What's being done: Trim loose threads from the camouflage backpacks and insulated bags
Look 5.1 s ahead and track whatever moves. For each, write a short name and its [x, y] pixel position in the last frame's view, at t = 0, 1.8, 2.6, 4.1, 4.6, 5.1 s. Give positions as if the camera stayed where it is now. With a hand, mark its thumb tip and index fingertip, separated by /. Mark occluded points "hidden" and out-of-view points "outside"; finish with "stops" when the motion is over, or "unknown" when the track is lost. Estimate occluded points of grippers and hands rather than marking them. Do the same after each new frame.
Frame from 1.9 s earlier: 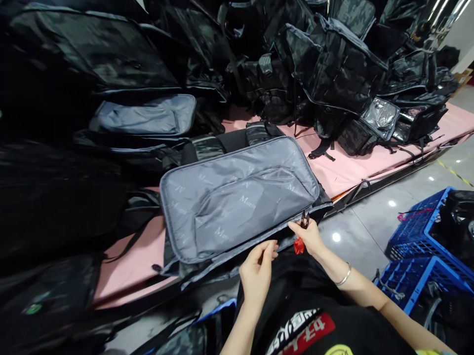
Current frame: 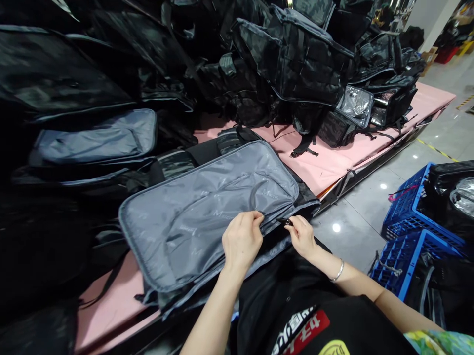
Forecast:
camouflage backpack with gray lining: [215, 215] [205, 214] [224, 210] [242, 231] [222, 224] [224, 224]
red-handled thread snips: [287, 223] [321, 229] [324, 217] [313, 209] [310, 187] [285, 216]
left hand: [258, 217]/[259, 219] [250, 222]/[252, 225] [186, 281]/[187, 280] [197, 301]/[202, 291] [148, 295]/[164, 284] [187, 284]/[188, 301]
right hand: [288, 225]/[285, 225] [312, 220]/[315, 223] [317, 203]/[321, 206] [303, 215]/[301, 215] [298, 193]/[302, 193] unknown

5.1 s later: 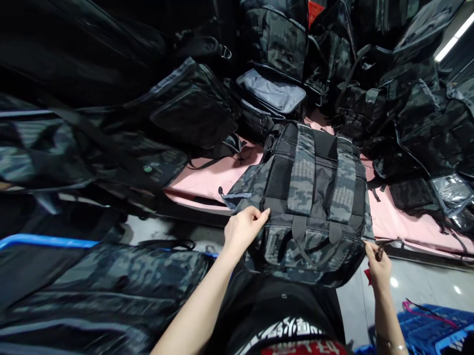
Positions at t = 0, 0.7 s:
red-handled thread snips: [352, 231] [299, 237]
left hand: [267, 213]/[257, 224] [231, 228]/[230, 235]

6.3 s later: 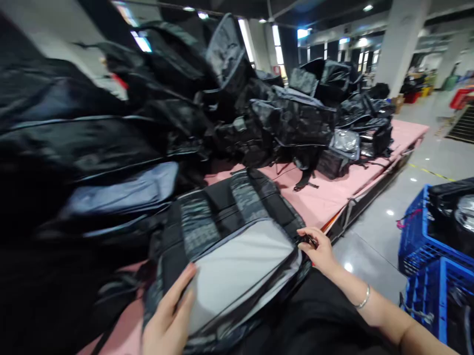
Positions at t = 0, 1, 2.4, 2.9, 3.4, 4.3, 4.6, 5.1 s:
camouflage backpack with gray lining: [230, 251] hidden [215, 265] [216, 260] stops
red-handled thread snips: [311, 242] hidden [270, 276] [305, 267] [300, 277] [305, 272] [302, 278] [289, 287]
left hand: [191, 290]/[190, 273] outside [238, 333]/[244, 324] [258, 322]/[248, 309] [272, 294]/[275, 292] [276, 299]/[277, 293] [275, 302]/[274, 299] [275, 309]/[272, 303]

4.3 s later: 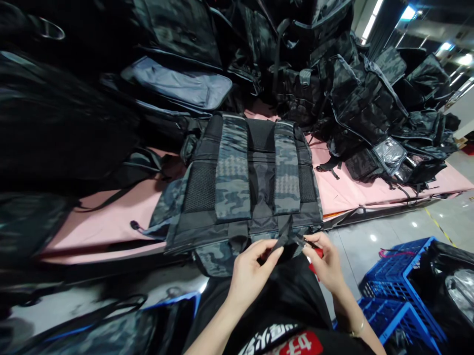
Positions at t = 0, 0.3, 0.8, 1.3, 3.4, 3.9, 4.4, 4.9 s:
camouflage backpack with gray lining: [246, 189] [246, 190] [247, 191] [245, 191] [226, 177] [278, 177] [286, 176] [288, 177]
red-handled thread snips: [313, 247] [307, 249] [294, 249] [298, 255] [320, 192] [328, 240] [328, 247] [319, 249]
right hand: [305, 247]/[303, 244] [300, 248]/[298, 245] [284, 239]/[286, 247] [292, 257]/[294, 250] [314, 179]/[311, 185] [316, 219]/[312, 218] [316, 228]/[314, 225] [312, 225]/[305, 227]

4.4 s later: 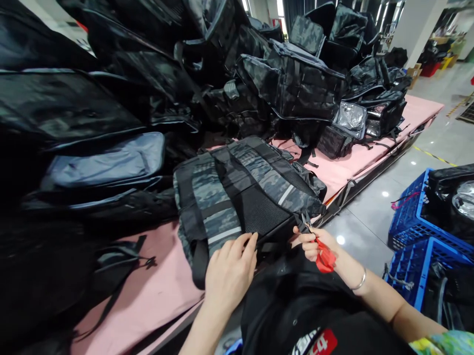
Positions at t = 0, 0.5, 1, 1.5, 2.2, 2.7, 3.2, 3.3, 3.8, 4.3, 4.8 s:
camouflage backpack with gray lining: [244, 202] [245, 204] [246, 203] [244, 206] [245, 206] [245, 206] [251, 209] [254, 210] [260, 207] [254, 211] [248, 209]
red-handled thread snips: [318, 244] [307, 253] [305, 253] [288, 247] [286, 245] [320, 214] [311, 234] [304, 241] [286, 274] [279, 281] [275, 287]
left hand: [251, 251]/[256, 236] [250, 257]/[261, 237] [228, 272]/[222, 260] [243, 271]/[249, 271] [264, 263]/[267, 266] [238, 278]/[238, 263] [218, 260]/[218, 246] [223, 261]/[225, 246] outside outside [253, 315]/[254, 294]
right hand: [302, 231]/[296, 232] [291, 236]/[285, 240] [291, 241]/[284, 240] [270, 241]/[283, 246] [267, 252]/[281, 246] [307, 198]/[321, 202] [288, 240]/[281, 235] [288, 240]/[281, 235] [269, 273]/[256, 264] [261, 287]/[259, 287] [257, 299]/[267, 310]

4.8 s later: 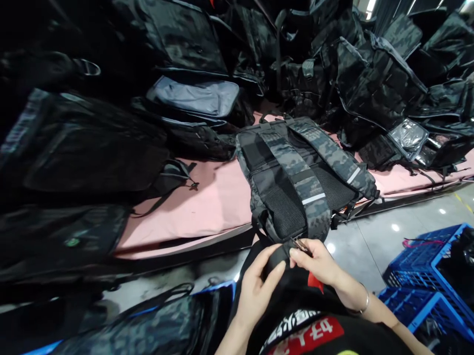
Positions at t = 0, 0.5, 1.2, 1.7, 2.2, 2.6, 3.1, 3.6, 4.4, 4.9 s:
red-handled thread snips: [305, 252] [310, 248] [300, 250] [302, 250] [305, 248] [307, 245] [308, 243] [303, 248] [308, 250] [321, 238]
left hand: [280, 265]/[281, 249] [276, 256]/[274, 251] [279, 258]/[276, 253] [275, 254]/[274, 248] [280, 254]/[279, 251] [281, 258]/[281, 255] [290, 270]/[284, 255] [275, 256]/[272, 258] [281, 259]/[280, 262] [200, 238]/[202, 230]
right hand: [289, 253]/[292, 267] [302, 252]/[298, 243] [297, 252]/[293, 248] [299, 253]/[296, 245] [302, 251]/[299, 247] [300, 249]/[299, 239] [293, 243]/[300, 252] [300, 252]/[298, 243] [302, 252]/[300, 250] [315, 238]/[314, 231]

